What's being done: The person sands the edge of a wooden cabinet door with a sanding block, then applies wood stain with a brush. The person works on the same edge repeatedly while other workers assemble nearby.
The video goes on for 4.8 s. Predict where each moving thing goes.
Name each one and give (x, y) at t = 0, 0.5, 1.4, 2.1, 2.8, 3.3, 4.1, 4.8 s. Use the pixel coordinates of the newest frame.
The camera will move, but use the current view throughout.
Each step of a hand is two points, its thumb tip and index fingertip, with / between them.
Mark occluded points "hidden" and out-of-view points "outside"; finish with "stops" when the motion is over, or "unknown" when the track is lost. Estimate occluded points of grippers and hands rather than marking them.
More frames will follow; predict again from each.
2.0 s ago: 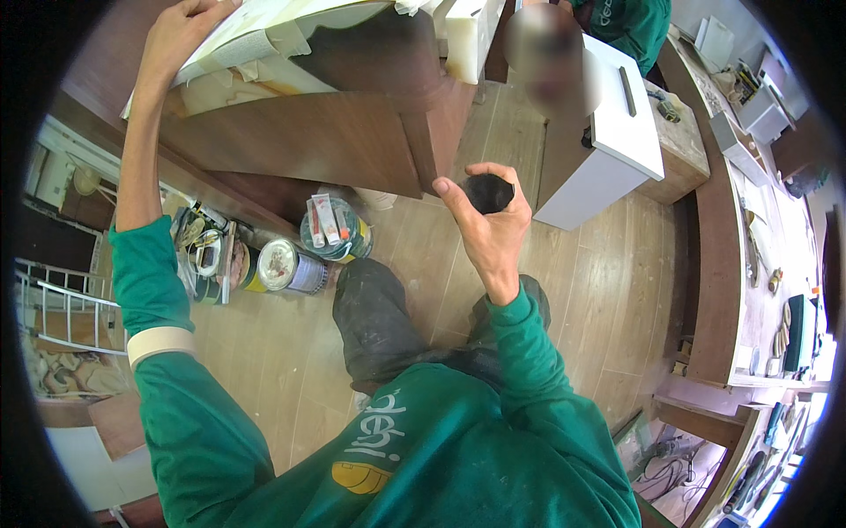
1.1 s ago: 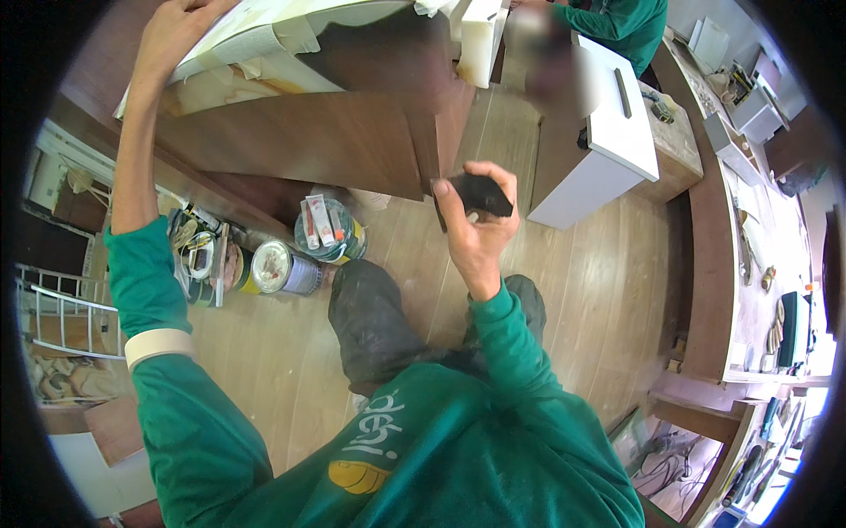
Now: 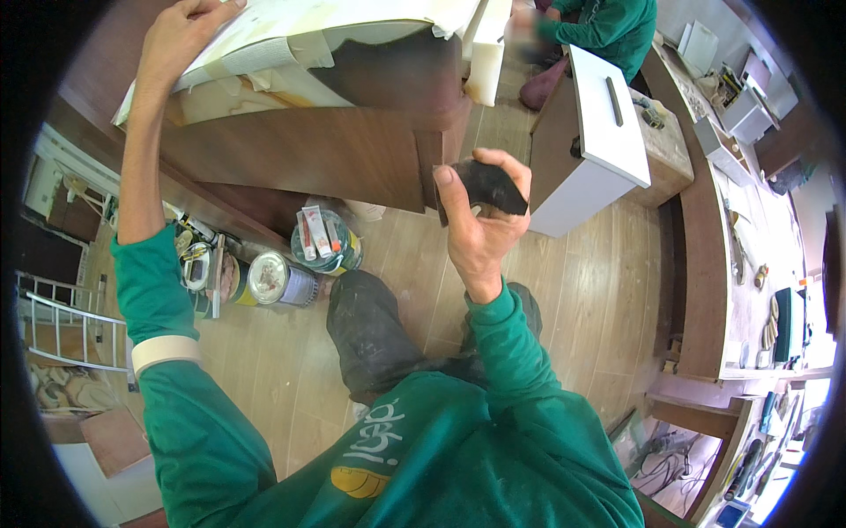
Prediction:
folded dark sandpaper: (484, 187) (482, 208) (487, 192) (481, 201) (482, 201) (504, 228) (483, 258) (468, 277)
left hand: (230, 8)/(213, 13) (232, 6)/(215, 9) (236, 6)/(214, 15) (238, 5)/(218, 8) (239, 4)/(220, 10) (241, 4)/(221, 8) (455, 279)/(452, 243) (450, 276)/(445, 266)
right hand: (441, 176)/(479, 158) (446, 191)/(477, 174) (440, 187)/(473, 172) (444, 190)/(477, 167) (446, 182)/(480, 164) (485, 210)/(500, 190) (476, 258)/(477, 243) (463, 270)/(454, 253)

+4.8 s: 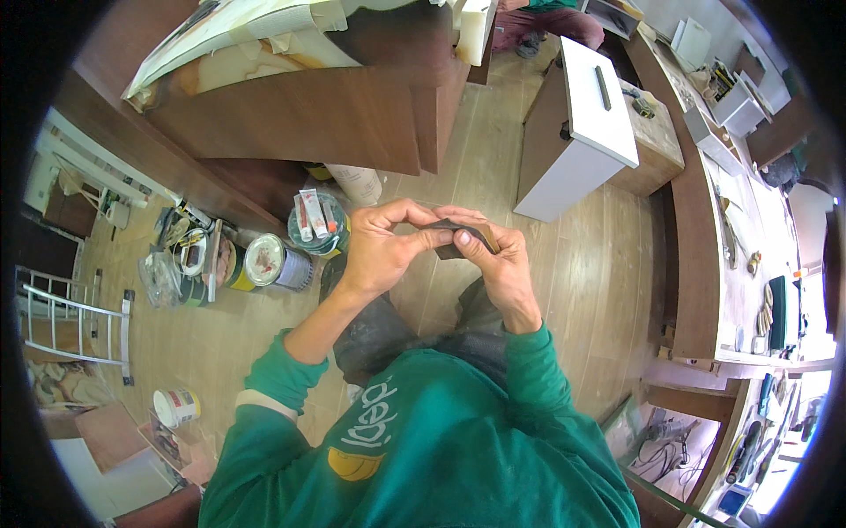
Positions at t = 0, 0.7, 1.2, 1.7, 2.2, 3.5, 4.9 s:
folded dark sandpaper: (461, 236) (470, 173) (462, 165) (469, 160) (474, 128) (470, 149) (489, 197)
left hand: (444, 235)/(438, 227) (160, 6)/(155, 3) unknown
right hand: (456, 228)/(447, 214) (455, 163)/(461, 157) (447, 154)/(458, 144) (447, 144)/(461, 136) (451, 112)/(471, 106) (445, 135)/(463, 125) (467, 184)/(479, 183)

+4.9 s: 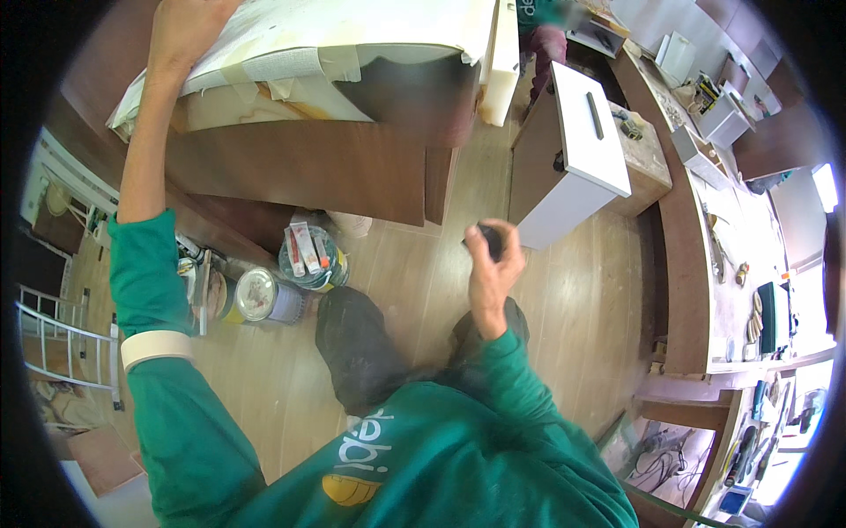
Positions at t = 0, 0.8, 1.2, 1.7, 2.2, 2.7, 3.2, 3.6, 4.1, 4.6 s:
folded dark sandpaper: (488, 240) (443, 270) (418, 277) (391, 291) (368, 291) (349, 240) (372, 201) (381, 186) (381, 191) (381, 181)
left hand: outside outside (153, 77)/(158, 58) (405, 299)/(396, 270) (366, 280)/(378, 267) (362, 244)/(370, 233) (403, 186)/(400, 185) (411, 170)/(404, 168) (410, 165)/(402, 164) (413, 158)/(403, 160)
right hand: (466, 228)/(477, 226) (414, 266)/(438, 232) (397, 279)/(415, 232) (405, 321)/(404, 282) (417, 200)/(449, 181) (422, 166)/(456, 150) (428, 207)/(450, 183) (425, 210)/(448, 187) stops

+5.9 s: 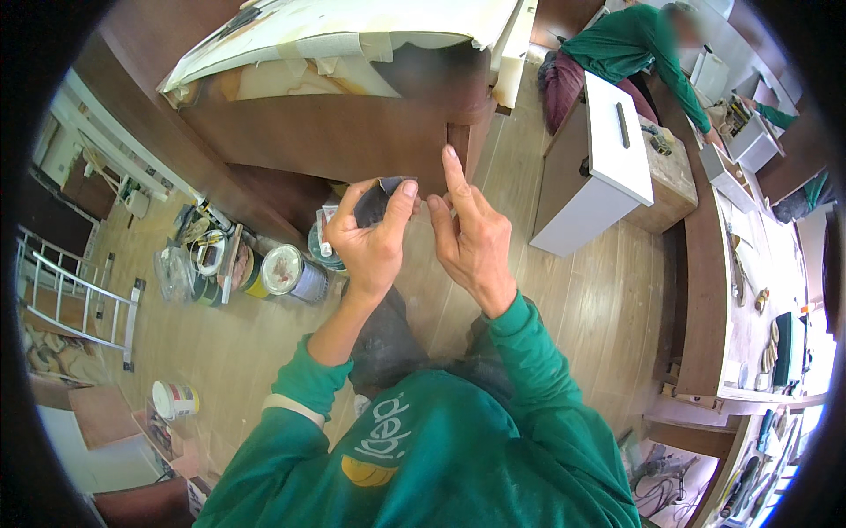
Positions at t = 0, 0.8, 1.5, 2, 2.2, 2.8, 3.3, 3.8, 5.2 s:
folded dark sandpaper: (379, 199) (410, 209) (409, 185) (406, 179) (405, 180) (455, 256) (470, 243) (454, 235) (458, 229)
left hand: (408, 187)/(400, 184) (436, 199)/(423, 197) (435, 171)/(421, 169) (435, 169)/(422, 167) (435, 177)/(422, 176) (457, 280)/(453, 246) (442, 206)/(430, 211) (411, 218)/(404, 225) outside
right hand: (436, 205)/(448, 149) (453, 282)/(456, 263) (451, 280)/(454, 264) (452, 283)/(454, 269) (450, 284)/(453, 270) (442, 269)/(452, 245) (468, 239)/(472, 224) (449, 224)/(451, 207) (451, 220)/(456, 204)

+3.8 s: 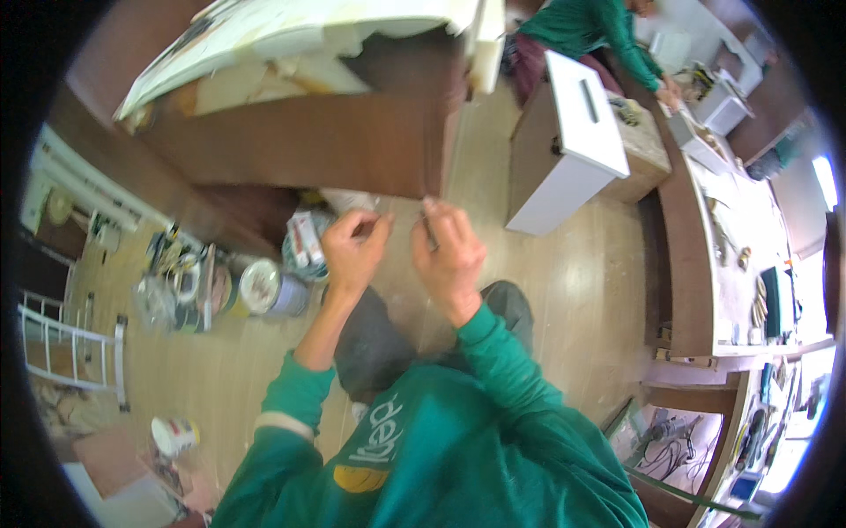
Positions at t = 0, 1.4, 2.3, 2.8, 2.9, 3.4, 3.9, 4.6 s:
folded dark sandpaper: (430, 230) (433, 223) (444, 221) (433, 250) (437, 254) (486, 251) hidden hidden
left hand: (384, 218)/(377, 226) outside outside/(239, 2) outside outside (255, 4)/(242, 1) (250, 4)/(232, 12) (244, 3)/(221, 0)
right hand: (423, 220)/(424, 202) (425, 215)/(429, 198) (440, 214)/(442, 200) (427, 249)/(431, 240) (427, 249)/(432, 241) (482, 253)/(479, 254) (482, 252)/(488, 254) (485, 254)/(493, 247)

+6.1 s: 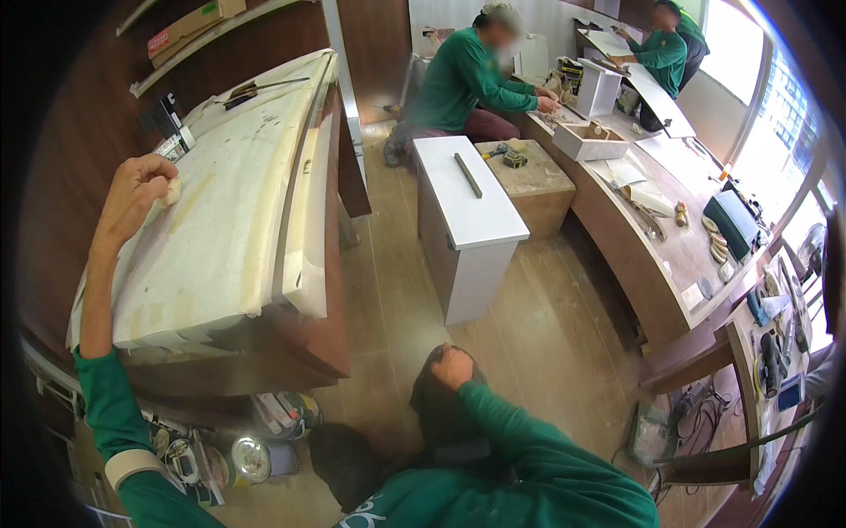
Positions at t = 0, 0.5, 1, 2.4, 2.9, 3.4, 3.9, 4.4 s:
small crumpled yellowish wad: (172, 191) (169, 190) (161, 173) (164, 177) (169, 180) stops
left hand: (161, 184)/(168, 181) (163, 189)/(166, 182) (152, 176)/(161, 162) (175, 174)/(186, 151) (176, 175)/(184, 162) (174, 184)/(180, 169) stops
right hand: (437, 364)/(443, 354) (434, 363)/(441, 352) (434, 362)/(441, 351) (443, 350)/(448, 344) (422, 366)/(406, 362) (405, 367)/(392, 369) (400, 388)/(391, 379) (404, 396)/(394, 386)

